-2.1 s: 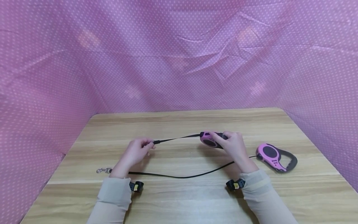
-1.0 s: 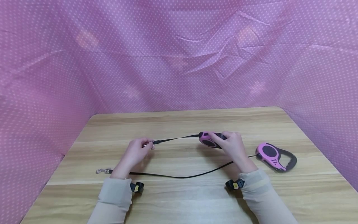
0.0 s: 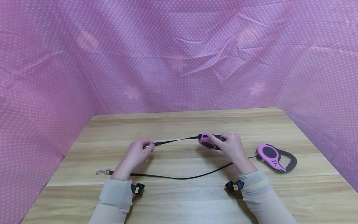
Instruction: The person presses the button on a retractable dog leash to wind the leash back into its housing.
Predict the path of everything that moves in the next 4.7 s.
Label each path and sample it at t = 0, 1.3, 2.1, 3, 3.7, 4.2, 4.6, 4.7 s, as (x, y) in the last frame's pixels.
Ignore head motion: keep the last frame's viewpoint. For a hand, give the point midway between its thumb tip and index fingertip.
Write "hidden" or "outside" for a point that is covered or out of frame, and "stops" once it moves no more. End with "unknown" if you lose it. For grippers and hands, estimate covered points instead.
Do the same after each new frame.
left hand: (152, 145) (155, 146) (156, 148) (156, 147) (157, 148) stops
right hand: (213, 141) (212, 142) (212, 143) (210, 143) (210, 144) (209, 144) stops

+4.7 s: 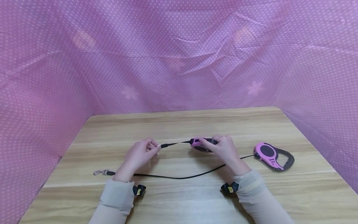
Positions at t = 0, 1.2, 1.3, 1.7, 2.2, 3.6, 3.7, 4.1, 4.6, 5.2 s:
pink and black retractable leash: (202, 144) (198, 146) (198, 146) (197, 147) (196, 148) (194, 150) (194, 150) (193, 150) (192, 151) (192, 152)
left hand: (157, 147) (161, 147) (161, 148) (162, 148) (163, 149) (167, 151) (167, 151) (167, 151) (167, 153) (165, 154)
right hand: (205, 145) (202, 147) (202, 147) (201, 148) (200, 149) (198, 151) (198, 151) (198, 152) (197, 153) (196, 155)

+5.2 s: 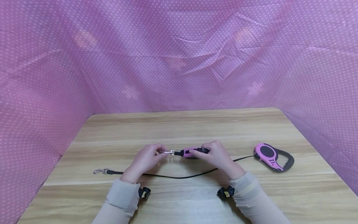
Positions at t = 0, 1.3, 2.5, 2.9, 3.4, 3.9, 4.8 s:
right hand: (196, 155) (196, 155) (193, 157) (193, 160) (194, 161) stops

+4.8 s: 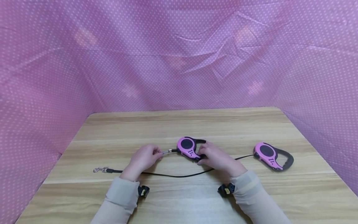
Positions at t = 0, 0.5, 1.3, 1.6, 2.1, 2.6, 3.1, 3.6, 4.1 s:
left hand: (160, 155) (160, 155) (159, 156) (160, 156) (160, 154) (158, 148) (148, 149) (138, 153) (127, 157)
right hand: (195, 161) (195, 160) (196, 160) (195, 160) (194, 157) (199, 147) (212, 139) (226, 139) (239, 146)

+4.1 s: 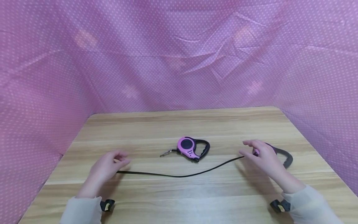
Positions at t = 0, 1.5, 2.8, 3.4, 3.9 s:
left hand: (127, 158) (109, 173) (108, 167) (108, 162) (100, 157)
right hand: (239, 146) (269, 162) (269, 173) (265, 168) (267, 168)

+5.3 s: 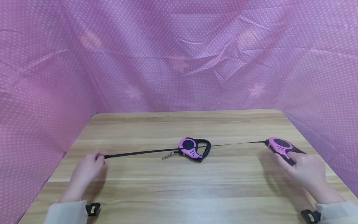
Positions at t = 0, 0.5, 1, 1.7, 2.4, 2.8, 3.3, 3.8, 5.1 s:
pink and black retractable leash: (283, 148) (283, 148) (278, 147) (273, 145) (269, 143) (267, 142) (264, 141) (259, 140) (254, 137)
left hand: (102, 154) (102, 153) (105, 153) (109, 152) (111, 149) (113, 149) (114, 148) (117, 146) (124, 142)
right hand: (282, 162) (282, 159) (278, 157) (274, 155) (267, 148) (266, 147) (263, 145) (259, 144) (256, 141)

